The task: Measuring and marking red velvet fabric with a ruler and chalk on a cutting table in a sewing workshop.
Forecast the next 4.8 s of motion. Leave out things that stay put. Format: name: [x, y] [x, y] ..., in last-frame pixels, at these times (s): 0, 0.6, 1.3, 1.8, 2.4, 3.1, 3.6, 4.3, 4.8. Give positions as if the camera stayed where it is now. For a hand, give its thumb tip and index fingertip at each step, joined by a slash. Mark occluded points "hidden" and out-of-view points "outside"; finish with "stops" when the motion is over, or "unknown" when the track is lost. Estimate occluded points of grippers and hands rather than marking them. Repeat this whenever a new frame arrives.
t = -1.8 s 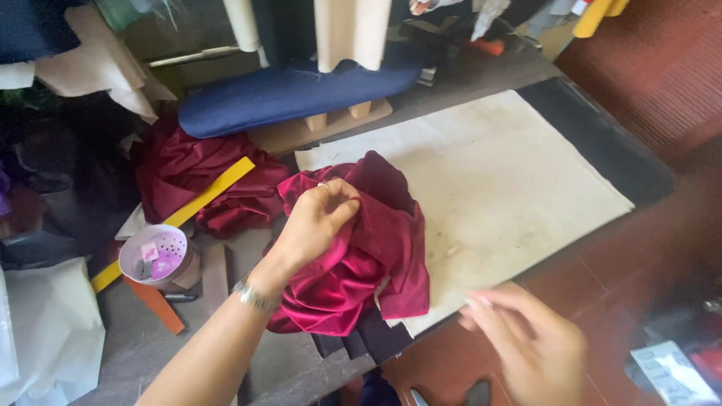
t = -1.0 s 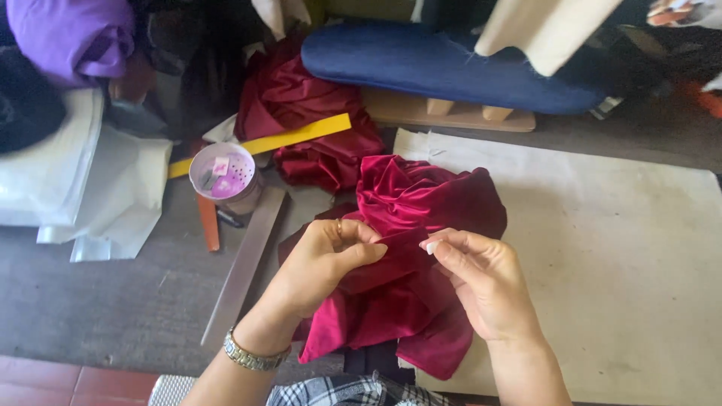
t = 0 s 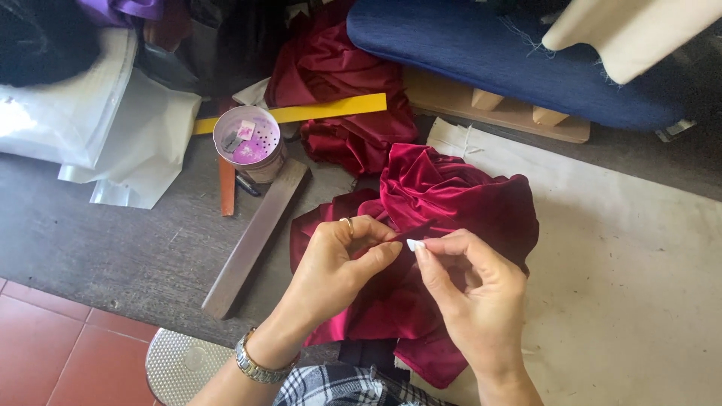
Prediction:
red velvet garment: [420, 259] [413, 256] [415, 251] [418, 263] [408, 231] stops
small white chalk piece: [414, 245] [402, 242] [405, 259] [451, 219] [301, 219] [213, 232] [168, 238] [155, 242] [155, 242]
yellow ruler: [290, 114] [290, 114] [290, 114] [290, 114] [290, 114] [292, 112] [389, 110] [366, 135] [283, 140]
left hand: [399, 246]/[398, 251] [392, 246]/[395, 248] [392, 248]/[394, 252] [372, 242]/[373, 249] [285, 218]/[306, 214] [155, 238]/[165, 232] [160, 235]/[163, 225] [130, 277]/[140, 277] outside
right hand: [418, 252]/[418, 254] [403, 248]/[409, 255] [407, 263]/[414, 274] [454, 220]/[452, 220] [293, 219]/[298, 221] [302, 123]/[273, 103] [394, 115]/[388, 119] [365, 133]/[365, 133] [219, 121]/[216, 126]

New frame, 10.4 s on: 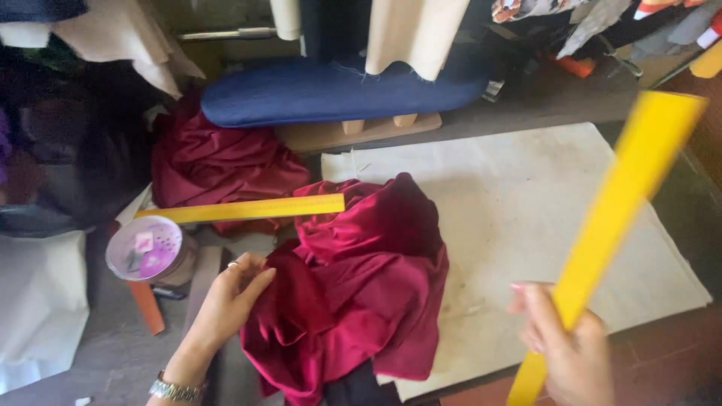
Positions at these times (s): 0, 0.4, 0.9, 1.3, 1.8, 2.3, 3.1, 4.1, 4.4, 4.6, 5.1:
red velvet garment: [347, 288] [389, 259] [442, 259] [403, 269] [439, 255] [409, 272] [390, 263] stops
yellow ruler with printed scale: [581, 276] [534, 211] outside [701, 210] [685, 232] [597, 234] [642, 224] [628, 223] stops
left hand: [277, 273]/[274, 276] [548, 231]/[549, 222] [497, 306]/[489, 301] [484, 308]/[471, 292] [479, 249]/[472, 233] [448, 205]/[449, 196] [519, 237]/[520, 214] [529, 239]/[531, 220] stops
right hand: [532, 292]/[512, 292] [520, 258]/[513, 249] [686, 195]/[711, 206] [660, 226]/[693, 235] [656, 258]/[658, 261] [593, 243]/[592, 242] [614, 228]/[618, 227] [595, 225]/[610, 230] stops

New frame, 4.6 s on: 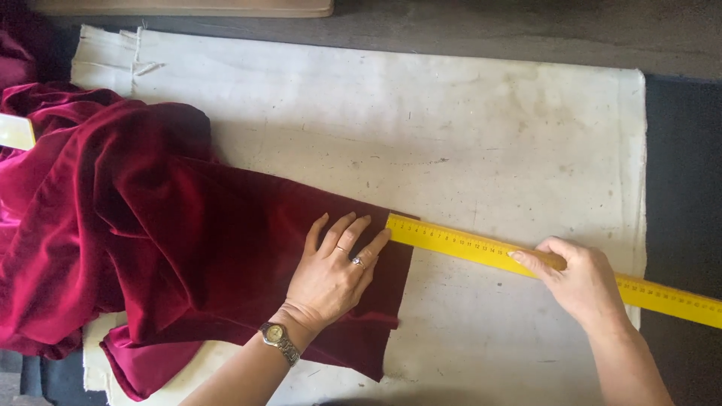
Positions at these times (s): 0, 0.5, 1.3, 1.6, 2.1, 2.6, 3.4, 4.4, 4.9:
yellow ruler with printed scale: [567, 271] [569, 272] [567, 273] [567, 272] [568, 273] [567, 272] [569, 273] [581, 279] [576, 271]

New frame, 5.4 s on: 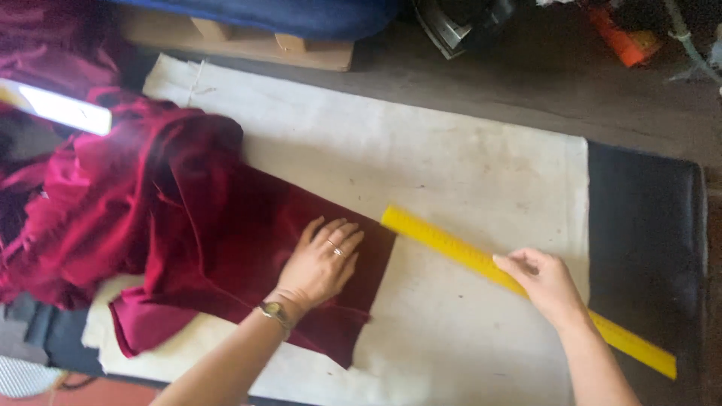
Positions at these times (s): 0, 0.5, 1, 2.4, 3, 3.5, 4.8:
yellow ruler with printed scale: [525, 288] [531, 267] [523, 290] [529, 292] [521, 290] stops
left hand: [357, 255]/[363, 232] [358, 257]/[365, 236] [358, 259]/[368, 237] [380, 274]/[384, 247] stops
right hand: [499, 260]/[504, 271] [502, 246]/[511, 253] [482, 271]/[495, 277] [483, 271]/[501, 284] stops

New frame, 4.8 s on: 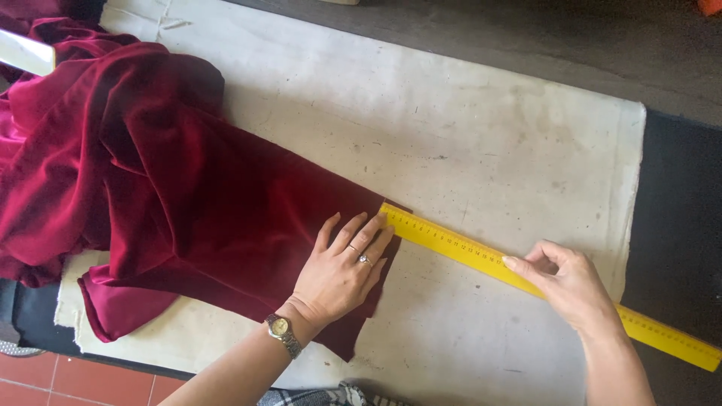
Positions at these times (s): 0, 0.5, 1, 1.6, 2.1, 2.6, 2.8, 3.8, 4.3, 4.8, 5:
yellow ruler with printed scale: [547, 284] [548, 287] [544, 289] [550, 293] [551, 291] [553, 291] [554, 290] [551, 290] [555, 292] [558, 227] [562, 239]
left hand: [385, 259]/[391, 228] [384, 260]/[391, 230] [385, 259]/[389, 230] [385, 260]/[390, 227] [384, 258]/[389, 227] [385, 259]/[389, 228] [385, 259]/[390, 227] [383, 258]/[388, 229] [383, 260]/[388, 228] [314, 231]/[330, 213] [274, 181]/[284, 173]
right hand: [508, 262]/[529, 279] [508, 263]/[533, 278] [507, 265]/[530, 281] [507, 264]/[527, 281] [507, 264]/[525, 279] [507, 263]/[527, 279] [507, 263]/[526, 278] [508, 263]/[527, 278] [508, 263]/[526, 279] [542, 188]/[551, 185] [411, 217]/[416, 196]

